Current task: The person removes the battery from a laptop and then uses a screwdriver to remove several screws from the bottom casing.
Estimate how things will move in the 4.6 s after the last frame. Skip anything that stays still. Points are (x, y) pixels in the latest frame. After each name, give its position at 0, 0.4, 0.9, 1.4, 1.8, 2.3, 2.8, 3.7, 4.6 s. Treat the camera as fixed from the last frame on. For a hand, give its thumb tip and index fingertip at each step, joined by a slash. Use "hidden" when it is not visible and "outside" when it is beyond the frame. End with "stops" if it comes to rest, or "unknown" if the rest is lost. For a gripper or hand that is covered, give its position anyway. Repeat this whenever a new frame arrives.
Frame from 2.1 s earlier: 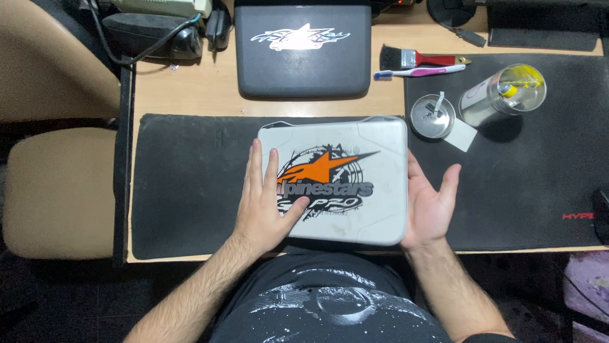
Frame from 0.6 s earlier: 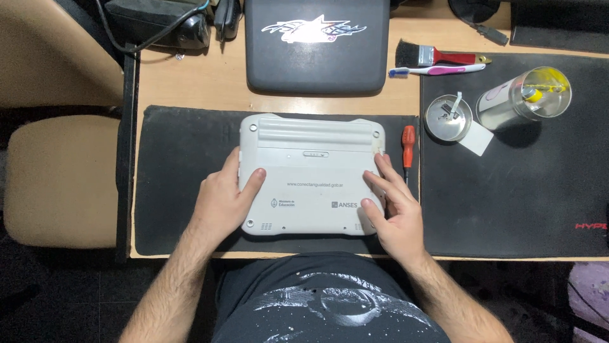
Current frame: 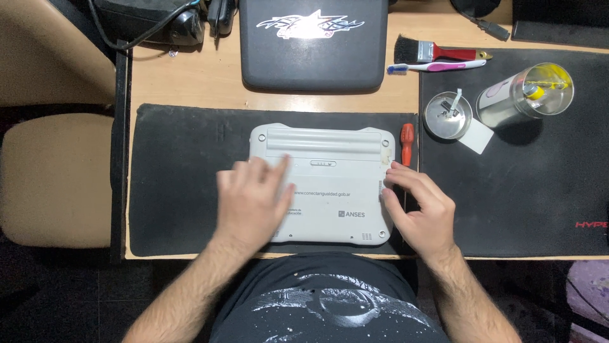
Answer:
laptop battery: (324, 142) (324, 142) (324, 142) (321, 142) (320, 141) (322, 129) (318, 146) stops
left hand: (291, 186)/(287, 161) (331, 194)/(329, 167) (323, 195)/(325, 166) (290, 158)/(290, 134) (290, 148)/(289, 129) (276, 131)/(272, 123) (254, 125)/(269, 133) (282, 156)/(267, 138) (272, 149)/(268, 134)
right hand: (383, 191)/(385, 177) (385, 180)/(384, 178) (393, 176)/(394, 171) (354, 159)/(351, 144) (359, 151)/(352, 139) (365, 136)/(367, 120) (381, 135)/(364, 126) (357, 166)/(354, 134) (357, 166)/(354, 134)

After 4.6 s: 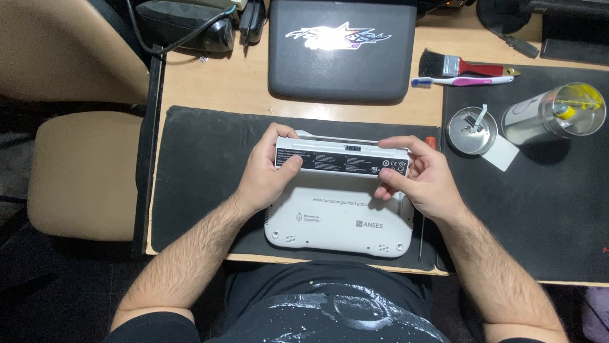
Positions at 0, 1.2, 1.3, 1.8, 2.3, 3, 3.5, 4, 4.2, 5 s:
laptop battery: (342, 158) (342, 157) (343, 157) (323, 153) (316, 148) (270, 143) (205, 90) (209, 90) (211, 86) (212, 65)
left hand: (297, 154)/(294, 139) (314, 175)/(290, 137) (316, 176)/(291, 138) (317, 158)/(321, 151) (297, 159)/(231, 90) (277, 163)/(283, 128) (216, 106)/(214, 74) (237, 127)/(225, 97) (249, 128)/(228, 93) (252, 117)/(240, 92)
right hand: (381, 175)/(378, 143) (378, 182)/(378, 139) (378, 181)/(378, 139) (366, 186)/(362, 153) (362, 179)/(353, 150) (361, 187)/(356, 140) (362, 190)/(350, 159) (365, 187)/(348, 170) (364, 188)/(348, 174) (384, 177)/(377, 167)

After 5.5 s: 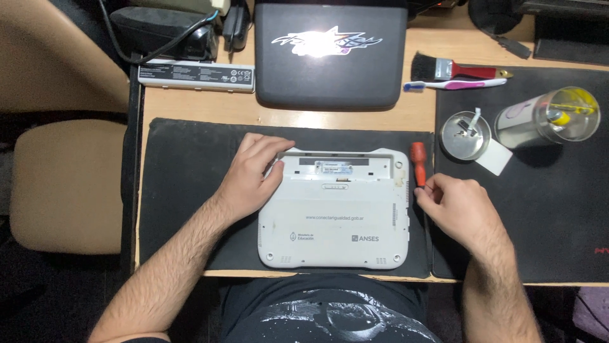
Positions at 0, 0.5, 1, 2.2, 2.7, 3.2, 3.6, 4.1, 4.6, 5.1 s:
orange-handled screwdriver: (421, 181) (504, 119) (467, 148) (450, 151) (462, 151) (459, 154) (449, 150) (442, 154) (438, 154) (464, 124)
left hand: (279, 161)/(292, 144) (303, 154)/(317, 153) (306, 154)/(317, 154) (367, 155)/(381, 139) (469, 165)/(477, 149) (456, 167)/(473, 142) (430, 164)/(438, 166) (421, 169)/(426, 170) (420, 169)/(424, 169) (415, 169)/(423, 133)
right hand: (420, 194)/(432, 205) (464, 139)/(457, 133) (436, 159)/(430, 151) (415, 161)/(419, 159) (417, 161)/(420, 144) (410, 168)/(412, 172) (408, 167)/(416, 172) (400, 172)/(409, 175) (400, 168)/(412, 176) (414, 159)/(407, 157)

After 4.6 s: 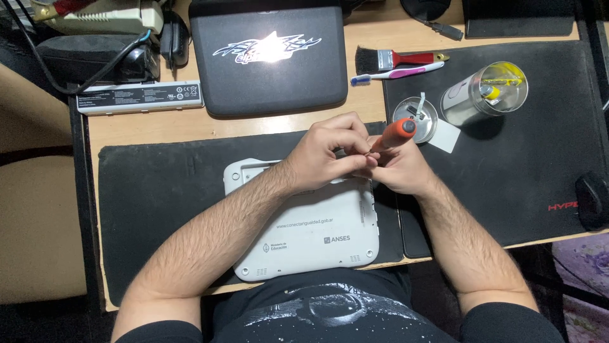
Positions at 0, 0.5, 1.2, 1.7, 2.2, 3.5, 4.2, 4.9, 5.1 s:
orange-handled screwdriver: (384, 142) (403, 110) (492, 65) (475, 60) (458, 76) (368, 141) (365, 144) (359, 144) (352, 144)
round metal lid with small parts: (416, 118) (416, 118) (416, 118) (410, 122) (394, 136) stops
left hand: (370, 159)/(372, 158) (361, 160)/(365, 125) (309, 165)/(299, 159) (279, 161)/(275, 159) (274, 160)/(276, 160) (322, 150)/(329, 145) (348, 152)/(367, 154) (350, 152)/(352, 150) (357, 164)/(354, 145)
right hand: (354, 160)/(366, 166) (365, 149)/(358, 149) (425, 110)/(426, 108) (421, 105)/(413, 114) (399, 118)/(396, 126) (332, 152)/(331, 153) (335, 148)/(338, 158) (341, 152)/(337, 154) (328, 151)/(335, 152)

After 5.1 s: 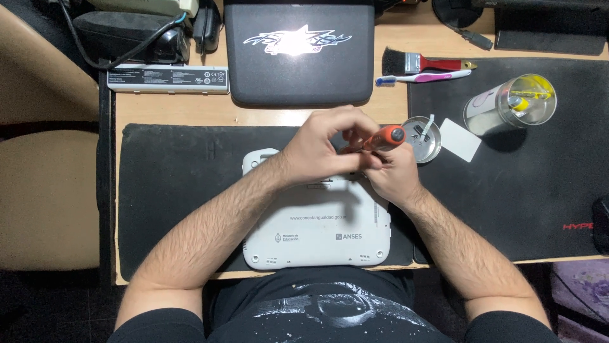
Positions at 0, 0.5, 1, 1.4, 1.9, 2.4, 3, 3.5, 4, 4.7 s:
orange-handled screwdriver: (376, 142) (375, 145) (379, 142) (439, 120) (504, 69) (388, 102) (366, 146) (358, 150) (350, 153) (344, 145)
left hand: (381, 162)/(381, 142) (371, 159)/(361, 152) (367, 156)/(360, 146) (343, 121)/(338, 134) (333, 114)/(327, 129) (296, 151)/(299, 150) (295, 151)/(297, 151) (295, 145)/(296, 147) (336, 154)/(344, 155) (337, 157)/(345, 147)
right hand: (349, 148)/(355, 150) (352, 152)/(357, 150) (353, 152)/(349, 153) (383, 139)/(376, 137) (443, 118)/(439, 119) (340, 143)/(340, 130) (322, 153)/(326, 149) (320, 154)/(328, 155) (326, 150)/(337, 159) (319, 152)/(325, 155)

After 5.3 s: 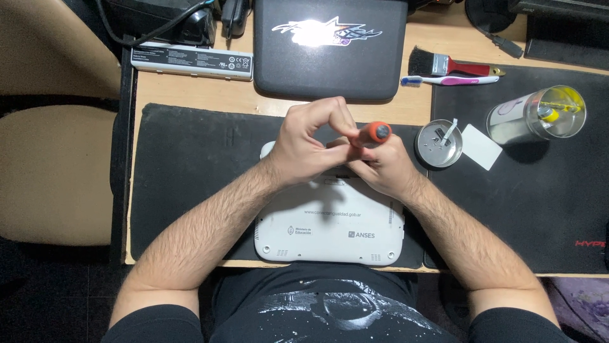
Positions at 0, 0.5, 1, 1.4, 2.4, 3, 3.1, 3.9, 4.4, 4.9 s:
orange-handled screwdriver: (364, 139) (367, 152) (365, 143) (369, 142) (380, 130) (374, 143) (376, 147) (358, 141) (363, 135) (379, 135)
left hand: (366, 143)/(357, 139) (360, 151)/(355, 154) (358, 147)/(351, 147) (355, 147)/(359, 149) (331, 125)/(324, 129) (368, 152)/(397, 115) (368, 150)/(401, 125) (372, 159)/(352, 142) (383, 158)/(367, 129) (316, 138)/(314, 130)
right hand: (341, 151)/(348, 157) (345, 154)/(350, 153) (341, 150)/(348, 154) (336, 150)/(345, 155) (349, 143)/(331, 139) (349, 149)/(328, 143) (346, 151)/(328, 145) (341, 150)/(346, 155) (344, 149)/(345, 153) (346, 148)/(336, 145)

